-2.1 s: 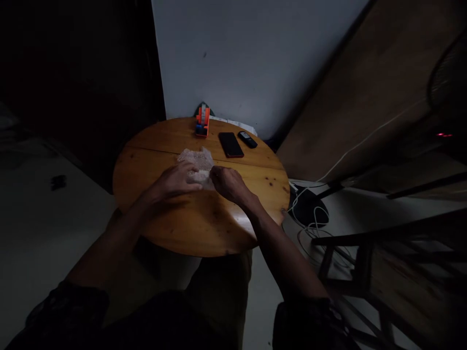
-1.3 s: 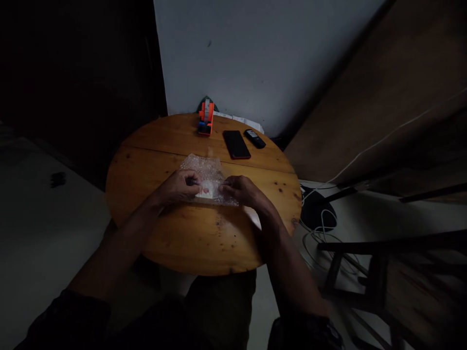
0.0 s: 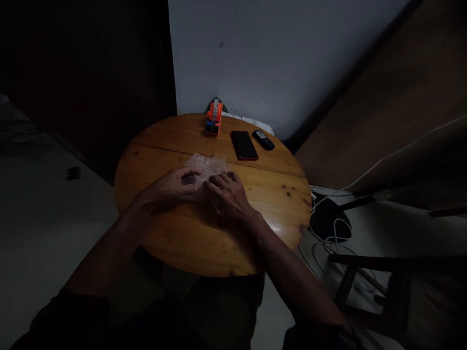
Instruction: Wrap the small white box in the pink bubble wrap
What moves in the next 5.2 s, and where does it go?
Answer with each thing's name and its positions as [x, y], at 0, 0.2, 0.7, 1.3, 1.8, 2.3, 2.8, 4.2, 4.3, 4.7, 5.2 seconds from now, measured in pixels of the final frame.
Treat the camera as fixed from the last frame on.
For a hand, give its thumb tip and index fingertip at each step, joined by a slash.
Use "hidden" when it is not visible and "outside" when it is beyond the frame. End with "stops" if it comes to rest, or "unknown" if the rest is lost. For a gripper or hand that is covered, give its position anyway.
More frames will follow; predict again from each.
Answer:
pink bubble wrap: [205, 172] [197, 176] [198, 175] [212, 171] [214, 181] [221, 181] [215, 177] [210, 176] [208, 175] [211, 170] [212, 170]
small white box: [201, 189] [192, 190] [191, 189] [203, 189] [213, 189] [217, 189] [213, 190] [208, 188] [206, 188] [210, 189] [214, 189]
left hand: [198, 187]/[201, 177] [181, 184]/[187, 174] [181, 188]/[176, 187] [203, 187]/[197, 182] [207, 191]/[208, 189] [209, 189]/[213, 188] [210, 189]/[215, 188] [210, 162]/[212, 154] [206, 163]/[209, 153] [211, 188]/[217, 173] [214, 191]/[217, 194]
right hand: [206, 193]/[203, 186] [201, 196]/[197, 184] [197, 195]/[198, 186] [201, 196]/[199, 175] [223, 181]/[218, 167] [228, 184]/[238, 170] [220, 180]/[223, 168] [212, 191]/[213, 169] [213, 190]/[213, 169] [219, 188]/[219, 167] [208, 159]/[220, 163]

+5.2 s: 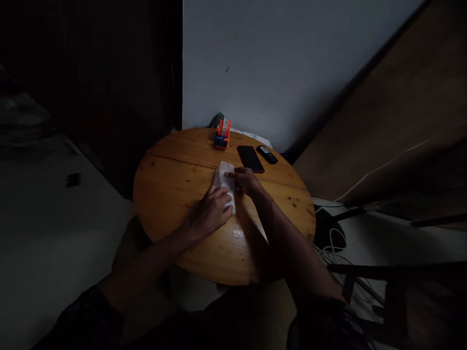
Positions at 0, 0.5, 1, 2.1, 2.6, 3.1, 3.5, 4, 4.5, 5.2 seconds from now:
pink bubble wrap: [225, 184] [227, 185] [224, 197] [221, 209] [224, 202] [222, 196] [220, 198] [216, 198] [215, 200] [219, 198]
small white box: [227, 201] [226, 204] [222, 200] [221, 210] [224, 206] [222, 200] [220, 200] [216, 198] [216, 200] [220, 198]
left hand: [229, 203]/[232, 207] [226, 204]/[229, 204] [223, 204]/[218, 193] [215, 211]/[227, 199] [225, 203]/[227, 193] [221, 196]/[219, 181] [222, 196]/[222, 191] [217, 192]/[219, 192] [218, 193]/[218, 180] [219, 194]/[217, 179]

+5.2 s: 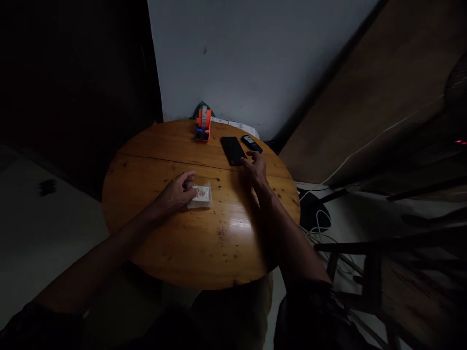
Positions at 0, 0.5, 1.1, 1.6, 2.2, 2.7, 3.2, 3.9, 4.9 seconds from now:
black smartphone with red edge: [233, 151] [234, 147] [235, 147] [237, 148] [232, 138] [207, 126] [207, 133] [207, 132] [205, 127]
left hand: [199, 191]/[198, 174] [200, 193]/[204, 176] [201, 158]/[200, 153] [224, 152]/[224, 152] [224, 146]/[222, 143] [196, 135]/[199, 132] [198, 143]/[197, 139] [196, 142]/[196, 135] [194, 139]/[196, 130]
right hand: [242, 158]/[245, 152] [227, 157]/[247, 144] [228, 160]/[246, 147] [230, 162]/[246, 148] [223, 157]/[239, 139] [218, 151]/[227, 128] [217, 152]/[220, 131] [218, 152]/[219, 133] [221, 154]/[222, 131]

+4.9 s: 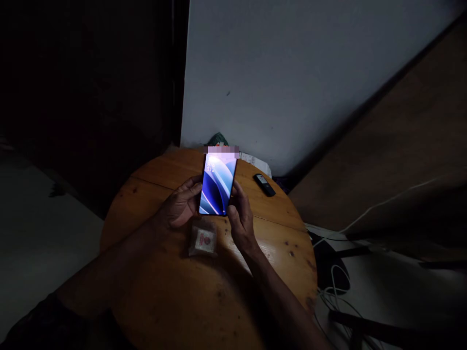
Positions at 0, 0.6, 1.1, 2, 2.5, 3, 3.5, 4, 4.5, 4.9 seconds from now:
right hand: [229, 207]/[234, 181] [230, 207]/[235, 181] [232, 207]/[234, 181] [235, 206]/[235, 182] [233, 207]/[236, 183] [227, 207]/[230, 179] [228, 204]/[228, 177] [233, 201]/[228, 178] [233, 201]/[229, 179] [238, 195]/[225, 185]

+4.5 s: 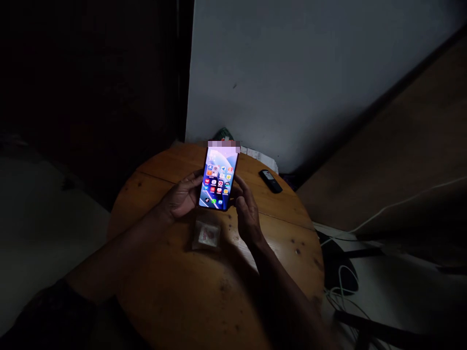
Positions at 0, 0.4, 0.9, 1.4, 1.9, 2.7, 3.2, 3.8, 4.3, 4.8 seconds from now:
black smartphone with red edge: [218, 177] [217, 176] [214, 172] [215, 172] [216, 172] [221, 170] [251, 178] [247, 190] stops
left hand: [206, 176]/[211, 166] [206, 176]/[211, 166] [203, 173]/[206, 161] [203, 172]/[207, 162] [205, 172]/[209, 163] [203, 173]/[209, 166] [204, 186]/[204, 184] [204, 191]/[205, 191] [204, 190]/[204, 192] [204, 198]/[206, 198]
right hand: [238, 196]/[234, 174] [243, 190]/[229, 181] [226, 198]/[216, 195] [224, 199]/[217, 193] [223, 200]/[217, 194] [227, 198]/[221, 192] [256, 195]/[254, 192] [254, 201]/[253, 206] [206, 209]/[208, 215] [207, 209]/[208, 212]

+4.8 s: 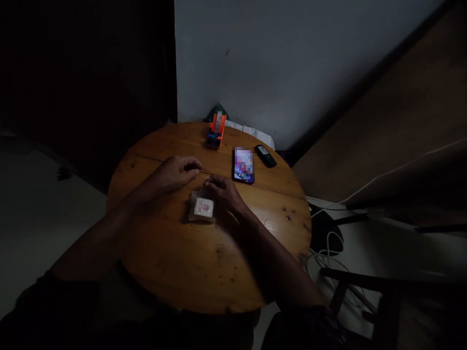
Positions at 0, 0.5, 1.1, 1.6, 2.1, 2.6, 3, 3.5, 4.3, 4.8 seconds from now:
pink bubble wrap: [202, 206] [205, 209] [204, 212] [196, 212] [197, 213] [200, 213] [201, 213] [199, 214] [201, 213] [201, 219]
small white box: [204, 207] [205, 210] [204, 213] [197, 212] [197, 213] [201, 214] [201, 213] [199, 212] [201, 211] [201, 218]
left hand: [199, 173]/[202, 172] [201, 216]/[205, 204] [197, 208]/[201, 199] [196, 206]/[202, 198] [196, 205]/[200, 202] [195, 206]/[200, 205] [196, 208]/[199, 206] [189, 211]/[194, 189] [195, 214]/[200, 185] [197, 219]/[206, 189]
right hand: [203, 184]/[205, 188] [205, 184]/[205, 188] [208, 198]/[202, 205] [204, 203]/[202, 209] [203, 211]/[196, 206] [211, 206]/[204, 199] [211, 209]/[204, 203] [204, 215]/[209, 184] [203, 213]/[202, 196] [209, 206]/[207, 207]

